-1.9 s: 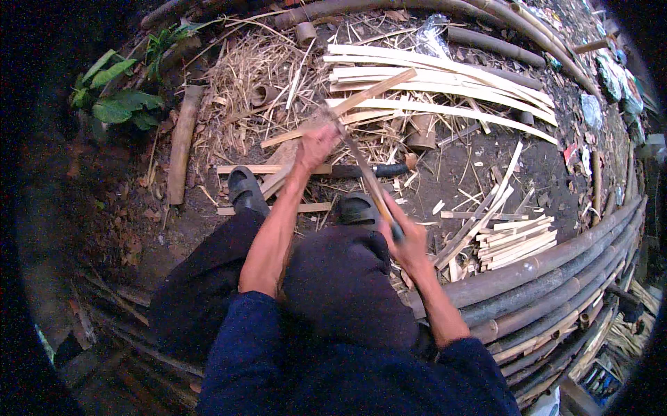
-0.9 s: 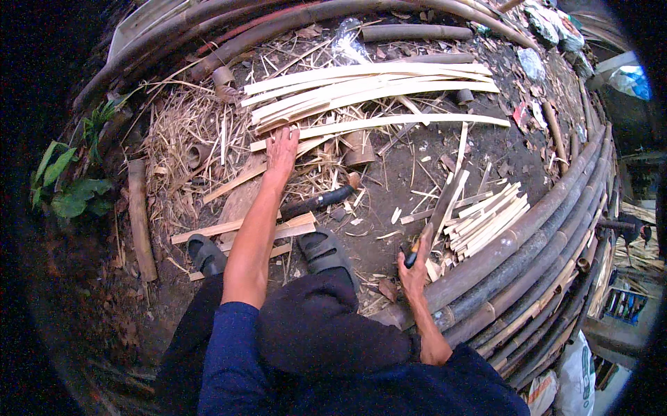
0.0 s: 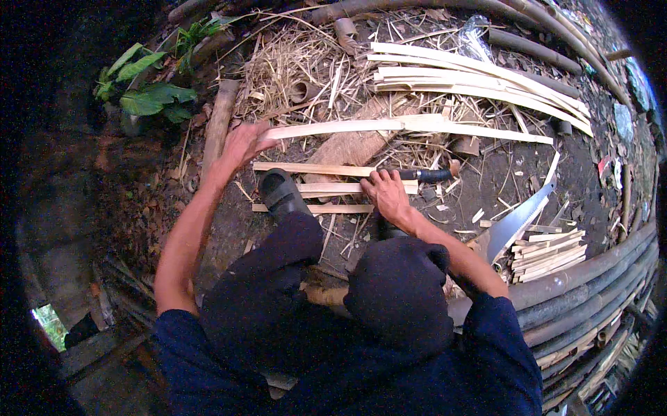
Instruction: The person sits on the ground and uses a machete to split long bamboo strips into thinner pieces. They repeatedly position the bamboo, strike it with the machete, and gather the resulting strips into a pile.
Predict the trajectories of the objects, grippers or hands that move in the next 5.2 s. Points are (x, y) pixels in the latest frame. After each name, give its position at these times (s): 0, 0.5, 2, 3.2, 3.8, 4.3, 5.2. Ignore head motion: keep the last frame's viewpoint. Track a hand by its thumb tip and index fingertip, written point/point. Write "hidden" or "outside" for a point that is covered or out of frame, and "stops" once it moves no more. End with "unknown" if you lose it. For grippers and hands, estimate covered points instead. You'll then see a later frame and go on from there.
hand saw: (513, 224) (513, 224) (513, 224) (513, 224) (513, 224) (507, 225) (429, 170)
long bamboo strip: (412, 125) (366, 136) (367, 140) (502, 94) (420, 133) (421, 126) (433, 108)
short bamboo slat: (349, 188) (358, 160) (319, 159) (374, 126) (331, 171) (323, 172) (328, 159)
left hand: (272, 142)/(269, 129) (270, 159)/(267, 147) (252, 172)/(252, 172) (405, 113)/(397, 102) (399, 127)/(389, 145) (395, 144)/(388, 137) (379, 129)/(377, 133)
right hand: (373, 194)/(366, 180) (433, 185)/(421, 165) (344, 159)/(335, 146) (376, 178)/(361, 159) (480, 257)/(481, 253) (459, 269)/(469, 253) (443, 242)/(462, 214)

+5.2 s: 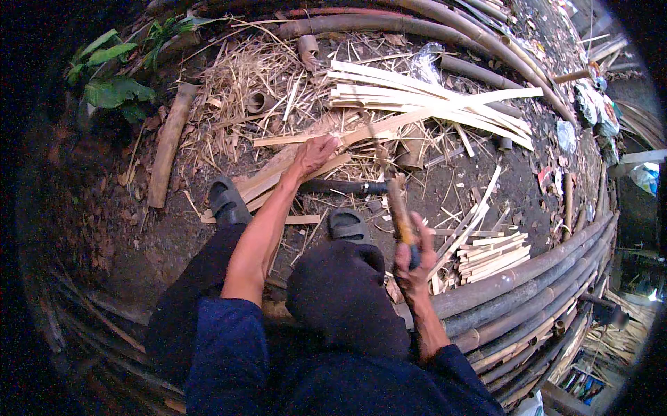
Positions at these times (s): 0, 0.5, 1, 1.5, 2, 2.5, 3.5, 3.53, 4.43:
hand saw: (388, 177) (357, 186) (367, 206) (360, 182) (366, 169) (490, 206) (454, 217) stops
long bamboo strip: (391, 124) (379, 113) (367, 111) (380, 110) (429, 134) (433, 129) (289, 136) (285, 137) (239, 145)
short bamboo slat: (283, 168) (281, 163) (273, 167) (279, 166) (278, 170) (280, 171) (291, 177) (288, 177) (241, 151)
left hand: (336, 141)/(332, 146) (328, 134)/(327, 140) (321, 132)/(318, 134) (324, 130)/(320, 134) (328, 137)/(324, 143) (366, 122)/(370, 110) (198, 158)/(198, 150) (196, 159)/(195, 150) (190, 167)/(193, 162)
right hand: (400, 243)/(417, 217) (376, 259)/(384, 230) (390, 263)/(395, 234) (376, 243)/(385, 214) (379, 232)/(388, 206) (471, 256)/(485, 247) (308, 172)/(296, 163) (309, 173)/(297, 163) (274, 149)/(263, 140)

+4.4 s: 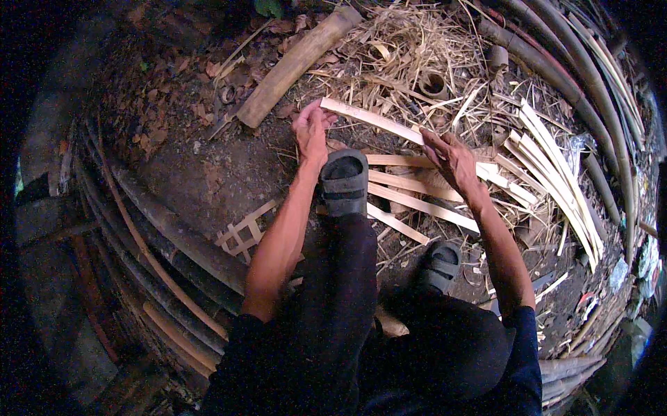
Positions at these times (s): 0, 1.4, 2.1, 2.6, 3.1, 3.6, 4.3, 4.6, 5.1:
hand saw: (534, 288) (534, 288) (534, 288) (534, 288) (569, 307) (496, 227) (489, 236) (491, 216) (487, 219)
long bamboo strip: (427, 140) (570, 231) (563, 202) (504, 171) (491, 170) (497, 171) (491, 162) (497, 170) (492, 185)
short bamboo slat: (391, 126) (481, 174) (468, 162) (430, 164) (412, 175) (409, 178) (401, 175) (407, 176) (403, 185)
left hand: (319, 106)/(322, 101) (538, 220)/(531, 201) (528, 176)/(511, 181) (479, 162)/(467, 167) (477, 164)/(470, 163) (475, 167)/(471, 165) (468, 160)/(463, 159) (470, 167)/(466, 163) (476, 179)/(473, 174)
right hand: (430, 149)/(425, 132) (447, 181)/(443, 157) (459, 176)/(451, 172) (447, 311)/(463, 299) (508, 366)/(529, 356) (487, 294)/(507, 276) (479, 318)/(496, 297) (483, 283)/(504, 260) (473, 296)/(493, 275)

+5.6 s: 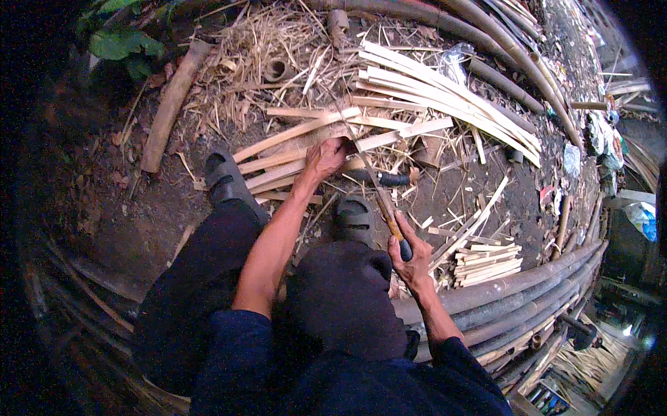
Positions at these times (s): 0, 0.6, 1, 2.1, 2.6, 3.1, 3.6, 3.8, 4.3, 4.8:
hand saw: (370, 175) (367, 151) (489, 188) (438, 202) stops
long bamboo strip: (370, 142) (334, 89) (348, 89) (433, 270) stops
long bamboo strip: hidden hidden (449, 110) (449, 110) (446, 110) (368, 120) (333, 157) stops
short bamboo slat: (292, 170) (270, 153) (269, 154) (330, 183) (330, 183) (330, 183) (312, 192) (302, 203) (266, 143) (262, 144)
left hand: (343, 145)/(343, 142) (312, 102)/(309, 107) (325, 115)/(318, 97) (363, 91)/(362, 82) (298, 124)/(303, 107) (246, 113)/(261, 115) (197, 139)/(209, 134) (206, 133)/(217, 129) (214, 130)/(216, 127) (210, 139)/(213, 134)
right hand: (391, 237)/(399, 210) (393, 220)/(397, 191) (475, 260)/(486, 243) (402, 217)/(408, 205) (438, 109)/(438, 100) (377, 132)/(358, 115) (340, 203)/(329, 187) (351, 206)/(339, 189) (361, 192)/(347, 169) (301, 160)/(290, 141)

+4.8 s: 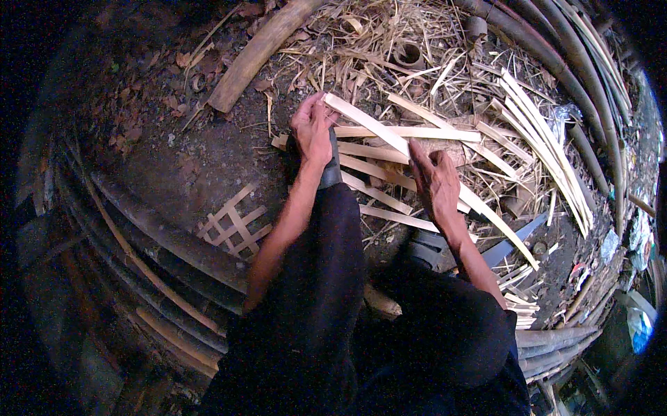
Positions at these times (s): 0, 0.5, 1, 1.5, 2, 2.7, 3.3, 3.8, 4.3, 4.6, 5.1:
hand saw: (508, 244) (508, 244) (508, 244) (508, 244) (499, 250) (524, 308) (483, 211) (476, 224) (480, 242) (489, 211) (494, 227)
long bamboo strip: (443, 175) (445, 177) (478, 189) (561, 189) (513, 163) (506, 162) (510, 143) (503, 127) (499, 111) stops
short bamboo slat: (394, 139) (396, 140) (406, 147) (476, 158) (390, 152) (383, 149) (386, 140) (376, 131) (374, 128) (369, 126) (369, 123)
left hand: (320, 100)/(322, 94) (323, 100)/(322, 94) (279, 67)/(262, 54) (524, 207)/(526, 176) (472, 166)/(469, 156) (459, 157)/(446, 154) (456, 137)/(449, 139) (442, 121)/(435, 122) (445, 110)/(436, 112) stops
right hand: (416, 167)/(415, 143) (412, 162)/(410, 139) (414, 160)/(397, 132) (412, 138)/(406, 121) (451, 278)/(464, 268) (489, 350)/(491, 343) (463, 270)/(489, 252) (448, 299)/(472, 279) (459, 306)/(481, 285) (465, 270)/(486, 247) (463, 289)/(484, 268)

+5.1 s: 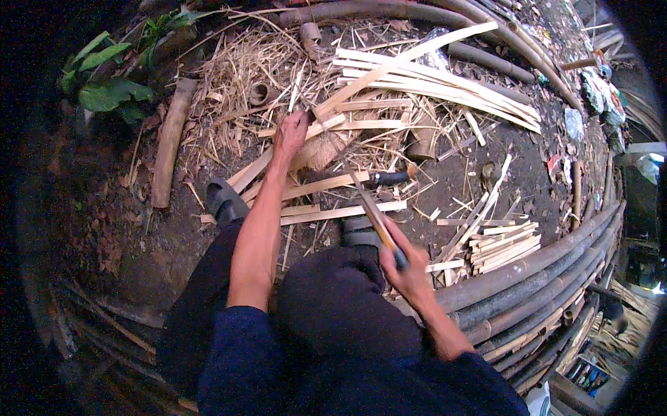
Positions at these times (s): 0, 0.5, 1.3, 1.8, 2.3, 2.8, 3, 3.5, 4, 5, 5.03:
hand saw: (352, 177) (349, 173) (471, 216) (442, 198) stops
long bamboo strip: (360, 83) (360, 91) (417, 116) (334, 81) (279, 141) (261, 155) (257, 155) (266, 154) (316, 129) (327, 65) (321, 63)
short bamboo slat: (263, 161) (252, 165) (291, 190) (293, 189) (307, 194) (244, 160) (241, 161) (243, 163) (255, 158) (267, 131) (267, 125)
left hand: (306, 114)/(305, 120) (294, 114)/(290, 120) (362, 149)/(358, 138) (237, 106)/(241, 99) (174, 186)/(175, 180) (179, 187)/(181, 181) (176, 188)/(178, 183) (183, 184)/(179, 182) (213, 113)/(212, 100) (323, 82)/(320, 76) (327, 82)/(322, 77)
right hand: (382, 247)/(387, 218) (372, 237)/(379, 204) (444, 261)/(463, 249) (334, 204)/(334, 189) (371, 202)/(357, 191) (290, 155)/(265, 146) (285, 153)/(262, 146) (280, 158)/(262, 147) (277, 153)/(258, 147) (272, 122)/(276, 128) (273, 121)/(277, 127)

